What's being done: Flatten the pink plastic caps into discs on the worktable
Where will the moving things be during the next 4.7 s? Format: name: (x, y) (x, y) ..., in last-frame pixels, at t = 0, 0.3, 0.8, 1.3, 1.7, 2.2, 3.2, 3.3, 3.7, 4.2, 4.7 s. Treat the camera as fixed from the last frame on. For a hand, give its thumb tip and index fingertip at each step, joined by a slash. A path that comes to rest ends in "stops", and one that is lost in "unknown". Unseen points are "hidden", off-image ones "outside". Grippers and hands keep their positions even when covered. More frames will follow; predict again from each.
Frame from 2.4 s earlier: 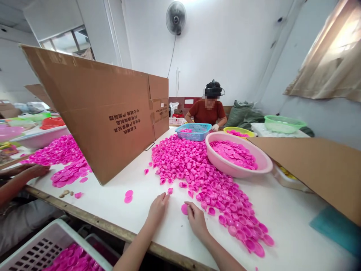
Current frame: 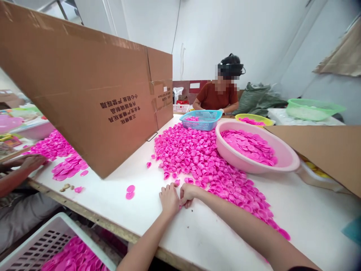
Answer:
pink plastic disc: (180, 206) (169, 210) hidden hidden hidden hidden hidden hidden hidden hidden hidden
pink plastic disc: (131, 189) (131, 189) (131, 189) (152, 188) (185, 205) (183, 203) (187, 211) (187, 210) (169, 217) hidden hidden
pink plastic disc: (130, 196) (130, 196) (130, 196) (130, 196) (130, 196) (130, 196) (130, 196) (130, 196) (130, 196) (130, 196) (150, 205)
left hand: (175, 188)/(175, 187) (167, 192)/(166, 194) (118, 204)/(117, 197) (153, 193)/(153, 184) (188, 213)/(189, 204) (188, 210)/(185, 202) (180, 189)/(181, 183) (180, 188)/(181, 184) (167, 197)/(170, 205) (122, 214)/(119, 205) (150, 200)/(152, 198)
right hand: (180, 207)/(182, 202) (174, 207)/(175, 206) (177, 200)/(168, 194) (189, 207)/(186, 199) (190, 203)/(187, 203) (188, 207)/(188, 204) (187, 206)/(187, 204) (186, 205)/(187, 204) (171, 207)/(171, 208) (187, 183)/(180, 177) (187, 200)/(183, 195)

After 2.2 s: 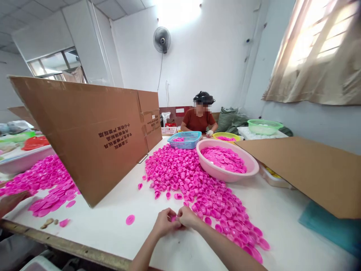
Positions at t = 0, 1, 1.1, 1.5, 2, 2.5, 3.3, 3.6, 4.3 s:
pink plastic disc: (174, 219) (178, 227) (178, 226) (160, 233) hidden hidden hidden hidden hidden
pink plastic disc: (130, 220) (130, 220) (130, 220) (130, 220) (130, 220) (143, 222) (173, 220) (175, 223) (176, 224)
pink plastic cap: hidden hidden hidden hidden hidden (174, 213) (175, 222) hidden hidden
left hand: (178, 223)/(176, 216) (170, 204)/(171, 199) (170, 203)/(171, 199) (157, 210)/(161, 219) (114, 236)/(112, 228) (142, 218)/(144, 217) (170, 216)/(173, 218) (170, 205)/(169, 208) (169, 207)/(171, 208)
right hand: (178, 221)/(178, 218) (177, 221)/(177, 218) (177, 220)/(177, 218) (162, 220)/(162, 222) (176, 198)/(170, 193) (177, 213)/(173, 209) (174, 216)/(173, 220) (175, 218)/(174, 221) (174, 221)/(179, 226)

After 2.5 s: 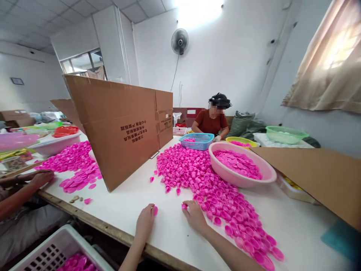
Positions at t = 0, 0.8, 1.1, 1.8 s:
pink plastic disc: (155, 211) (183, 214) (184, 217) (185, 221)
pink plastic cap: (184, 207) (185, 216) hidden hidden
left hand: (155, 207)/(156, 207) (180, 209)/(182, 212) (181, 200)/(179, 203) (179, 201)/(181, 203)
right hand: (187, 208)/(183, 204) (184, 210)/(183, 214) (185, 212)/(184, 214) (183, 215)/(188, 220)

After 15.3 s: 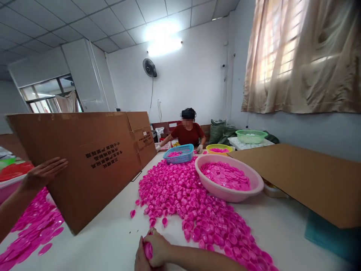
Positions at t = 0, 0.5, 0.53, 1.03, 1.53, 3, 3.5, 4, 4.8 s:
handful of pink discs: (148, 250) (146, 251) (146, 251) (151, 247) (158, 245) (155, 242) (155, 243) (152, 245) (140, 261)
right hand: (149, 262)/(144, 246) (148, 263)/(140, 245) (148, 263)/(139, 244) (149, 256)/(149, 240) (165, 214)/(166, 198) unknown

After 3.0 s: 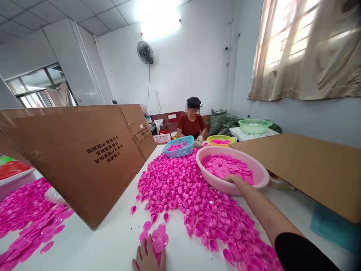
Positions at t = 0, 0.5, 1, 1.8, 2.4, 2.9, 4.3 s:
handful of pink discs: (156, 237) (156, 238) (154, 241) (141, 258) stops
left hand: (158, 248)/(148, 236) (158, 249)/(148, 237) (163, 248)/(157, 230) (139, 248)/(135, 236) (131, 259)/(127, 247) outside/(175, 260) outside

